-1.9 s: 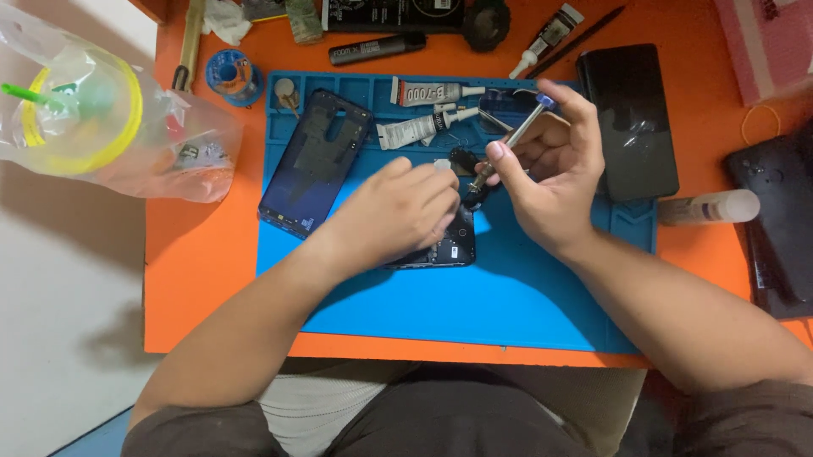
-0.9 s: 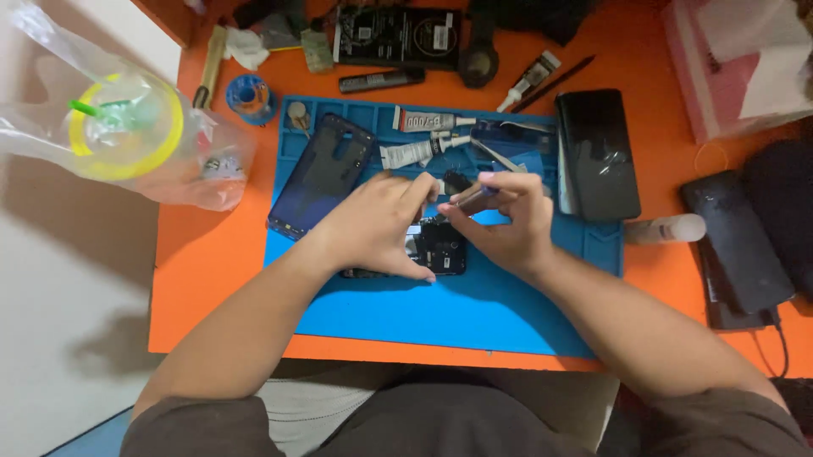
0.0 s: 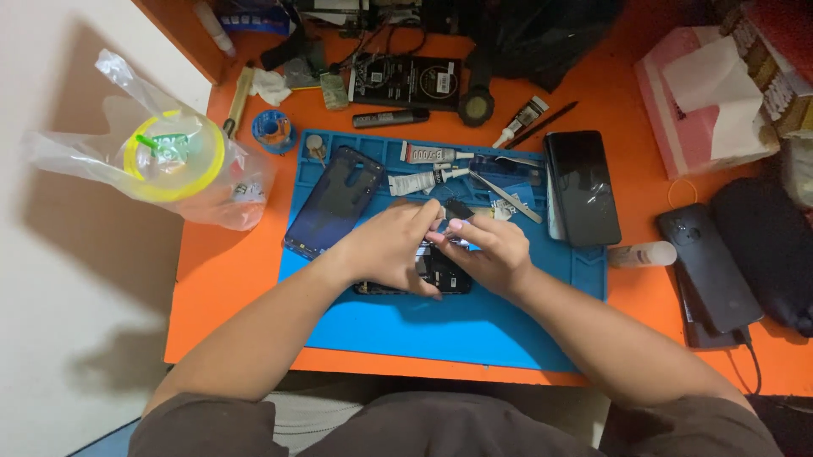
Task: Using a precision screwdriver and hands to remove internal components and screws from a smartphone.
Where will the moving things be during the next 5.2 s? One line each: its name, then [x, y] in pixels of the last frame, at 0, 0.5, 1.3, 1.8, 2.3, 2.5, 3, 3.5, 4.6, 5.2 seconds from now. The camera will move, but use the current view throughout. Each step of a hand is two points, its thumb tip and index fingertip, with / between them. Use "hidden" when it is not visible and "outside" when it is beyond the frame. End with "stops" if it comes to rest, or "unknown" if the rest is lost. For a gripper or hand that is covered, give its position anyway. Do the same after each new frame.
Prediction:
precision screwdriver with blue cap: [443, 228] [435, 232] [437, 230] [447, 230] [453, 225] [455, 223] [453, 226] [450, 231] [476, 203] [491, 201]
left hand: [436, 301]/[436, 232] [438, 299]/[432, 230] [436, 293]/[436, 221] [449, 282]/[440, 219] [423, 298]/[436, 226] [429, 296]/[439, 229] [433, 298]/[438, 232] [439, 297]/[438, 230] [438, 254]/[438, 232] [445, 244]/[443, 235]
right hand: [444, 243]/[451, 223] [441, 240]/[430, 225] [440, 234]/[434, 222] [450, 236]/[447, 221] [452, 234]/[458, 215] [457, 228]/[456, 211] [459, 228]/[459, 210] [457, 234]/[455, 218] [476, 206]/[495, 167] [490, 196]/[518, 161]

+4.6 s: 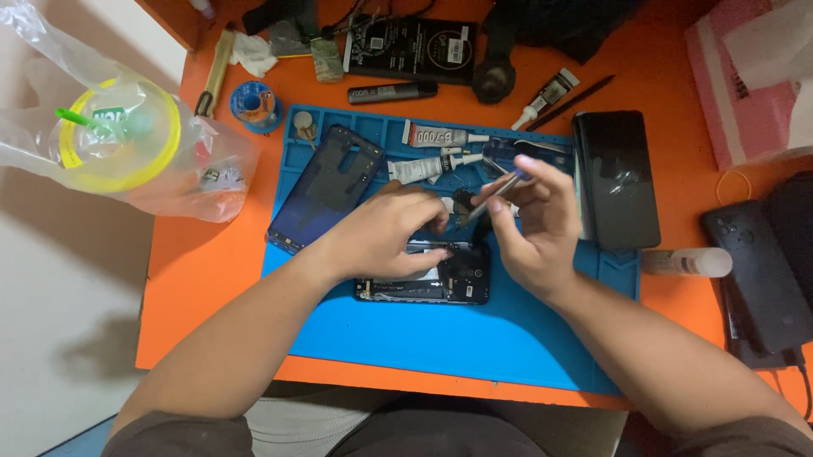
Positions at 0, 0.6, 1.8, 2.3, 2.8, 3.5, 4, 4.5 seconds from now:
precision screwdriver with blue cap: [490, 198] [509, 195] [505, 201] [474, 238] [465, 257] [463, 260] [456, 261] [455, 255]
left hand: [444, 255]/[445, 230] [452, 242]/[450, 231] [467, 239]/[459, 219] [439, 313]/[450, 230] [441, 313]/[450, 234] [443, 313]/[458, 225] [443, 312]/[456, 227] [443, 312]/[448, 235]
right hand: [491, 201]/[516, 155] [508, 190]/[545, 147] [495, 195]/[539, 159] [462, 242]/[480, 213] [453, 260]/[461, 247] [447, 265]/[453, 249] [451, 266]/[445, 253] [458, 255]/[443, 250]

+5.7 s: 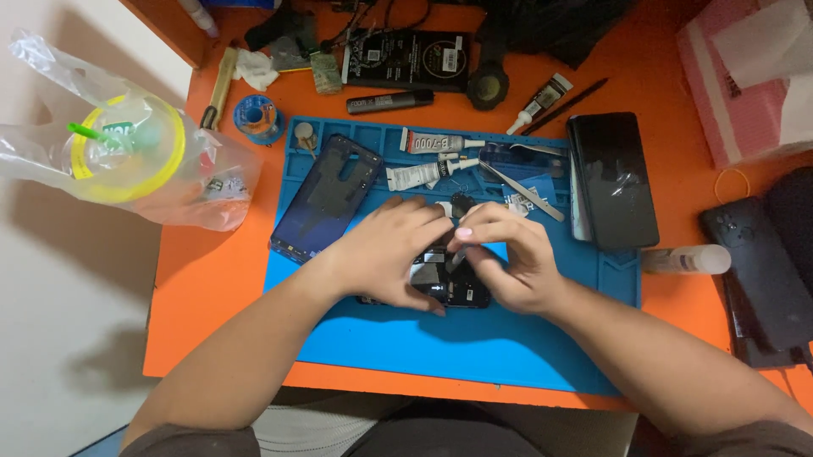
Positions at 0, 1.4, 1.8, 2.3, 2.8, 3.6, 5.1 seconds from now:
precision screwdriver with blue cap: [459, 255] [458, 241] [500, 208] [463, 232] [467, 254] [454, 267] [446, 285]
left hand: [441, 315]/[459, 224] [440, 318]/[456, 232] [445, 280]/[455, 246] [437, 312]/[452, 220] [433, 307]/[449, 229] [434, 304]/[448, 225] [431, 298]/[447, 224]
right hand: [467, 247]/[454, 240] [458, 243]/[454, 217] [502, 197]/[522, 154] [456, 220]/[466, 178] [466, 252]/[475, 223] [452, 263]/[449, 255] [451, 293]/[429, 294]

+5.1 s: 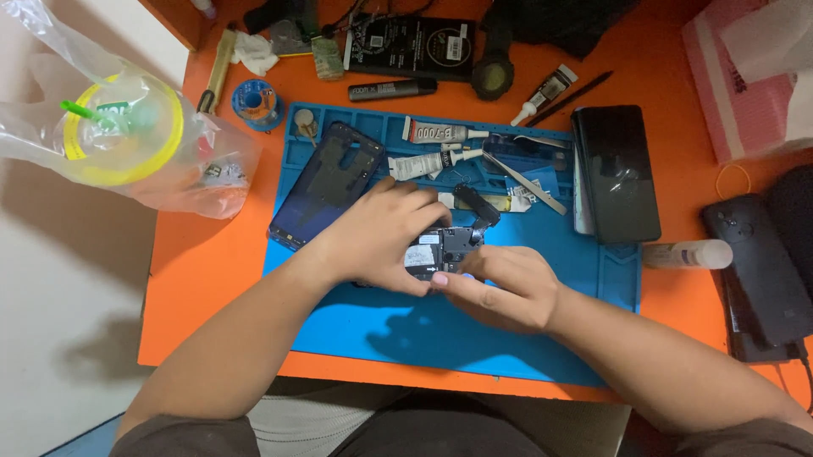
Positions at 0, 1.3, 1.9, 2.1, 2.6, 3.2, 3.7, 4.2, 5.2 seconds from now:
precision screwdriver with blue cap: [448, 275] [450, 254] [448, 255] [444, 268] [447, 255] [448, 264] [439, 275] hidden hidden
left hand: [430, 289]/[448, 215] [436, 292]/[452, 216] [436, 293]/[453, 214] [434, 295]/[451, 216] [426, 287]/[449, 217] [410, 258]/[448, 218] [416, 275]/[452, 217] [431, 298]/[449, 216] [430, 296]/[450, 214]
right hand: [453, 283]/[432, 284] [445, 266]/[436, 235] [442, 266]/[434, 238] [442, 273]/[430, 252] [450, 267]/[441, 229] [447, 272]/[438, 245] [443, 277]/[422, 270] [454, 275]/[443, 273] [480, 286]/[440, 270]

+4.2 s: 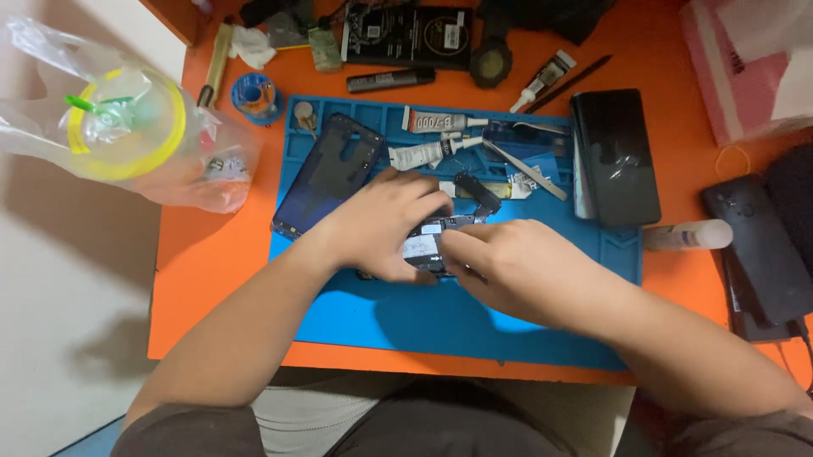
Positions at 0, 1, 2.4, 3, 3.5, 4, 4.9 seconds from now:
precision screwdriver with blue cap: hidden hidden [499, 232] [495, 250] [491, 248] [502, 238] [480, 259]
right hand: [458, 262]/[447, 260] [485, 272]/[444, 258] [494, 246]/[479, 239] [484, 259]/[474, 254] [485, 260]/[476, 255] [498, 245]/[493, 243] [485, 257]/[478, 257]

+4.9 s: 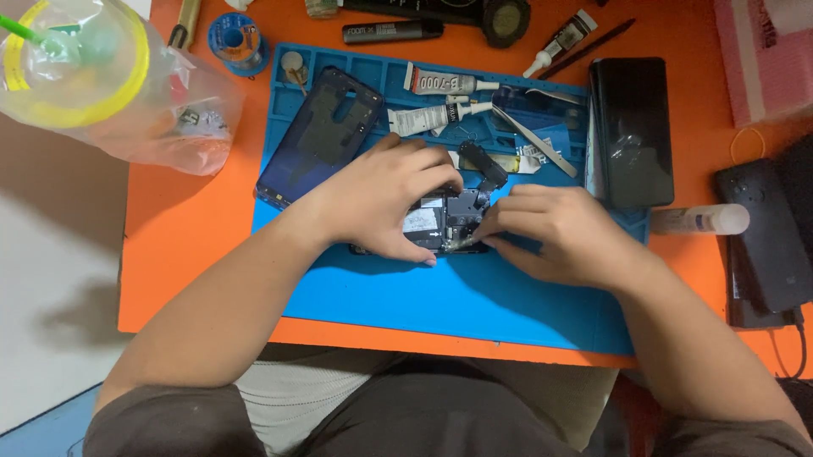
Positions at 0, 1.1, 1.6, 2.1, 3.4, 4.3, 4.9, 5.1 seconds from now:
precision screwdriver with blue cap: [483, 236] [514, 227] hidden hidden [505, 225] [505, 262] stops
opened smartphone with exposed internals: [420, 222] [420, 223] [419, 224] [419, 223] [424, 220] [435, 224] [434, 232] [434, 231]
left hand: [434, 262]/[460, 184] [433, 262]/[458, 183] [430, 266]/[456, 190] [431, 266]/[455, 183] [446, 261]/[458, 176] [458, 256]/[471, 192] [452, 264]/[475, 191] [453, 266]/[475, 194]
right hand: [487, 234]/[481, 235] [495, 220]/[503, 223] [489, 231]/[493, 217] [496, 232]/[477, 207] [497, 232]/[482, 216] [504, 274]/[499, 266] [480, 265]/[483, 193] [482, 264]/[483, 203]

